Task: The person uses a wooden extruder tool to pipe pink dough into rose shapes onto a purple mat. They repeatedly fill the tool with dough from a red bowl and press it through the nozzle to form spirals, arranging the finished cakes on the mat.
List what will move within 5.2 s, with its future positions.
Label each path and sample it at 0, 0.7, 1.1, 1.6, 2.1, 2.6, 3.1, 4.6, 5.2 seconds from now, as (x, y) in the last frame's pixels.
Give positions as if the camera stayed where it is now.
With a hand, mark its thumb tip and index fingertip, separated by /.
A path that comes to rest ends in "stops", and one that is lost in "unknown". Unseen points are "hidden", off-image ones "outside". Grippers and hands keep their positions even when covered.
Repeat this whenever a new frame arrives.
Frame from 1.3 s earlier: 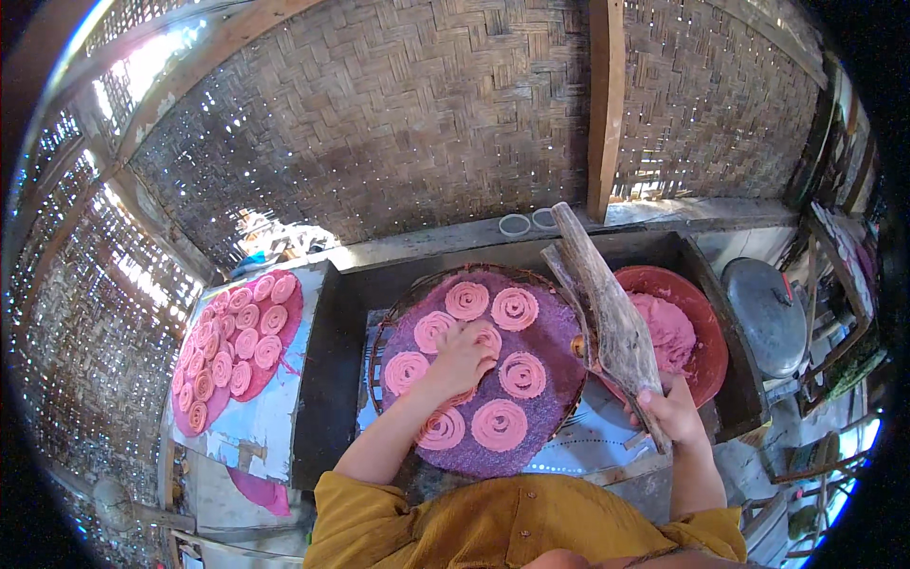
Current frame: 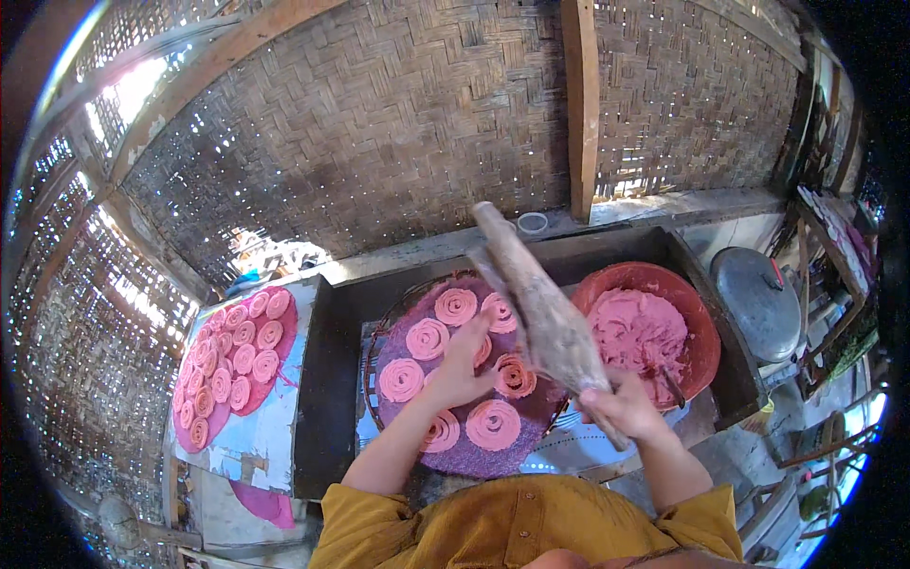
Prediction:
wooden dough extruder: (552, 327) (341, 415) (405, 383) (517, 343) (527, 332) (533, 336) (518, 326) (502, 309) (511, 349)
left hand: (501, 363)/(498, 331) (377, 390)/(360, 371) (420, 384)/(402, 359) (410, 255)/(447, 235) (422, 268)/(444, 247) (410, 266)/(432, 242) (381, 248)/(404, 223) (359, 213)/(381, 196) (387, 241)/(415, 247)
right hand: (582, 395)/(577, 390) (521, 374)/(523, 368) (635, 338)/(641, 320) (575, 359)/(553, 394) (568, 340)/(569, 369) (586, 354)/(597, 363) (586, 353)/(594, 357) (564, 350)/(579, 339) (579, 387)/(591, 396)

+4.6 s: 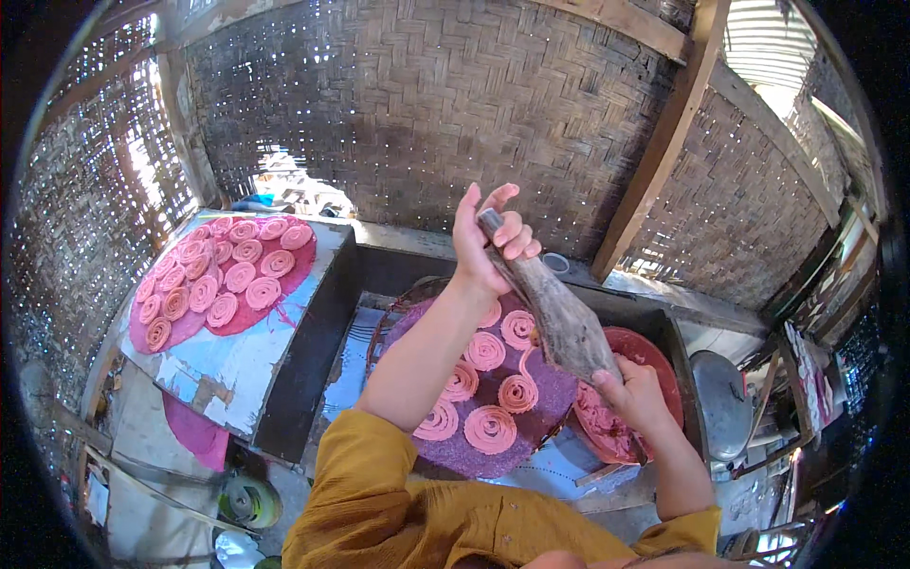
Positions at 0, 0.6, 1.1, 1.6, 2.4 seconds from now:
wooden dough extruder: (566, 324) (556, 362) (585, 389) (579, 386) (606, 382)
left hand: (474, 188)/(511, 185) (483, 225)/(514, 242) (533, 262)/(555, 282) (537, 366)/(536, 391) (539, 377)/(530, 375)
right hand: (596, 377)/(600, 374) (594, 413)/(591, 427) (613, 434)/(605, 453) (607, 431)/(593, 447) (622, 426)/(604, 439)

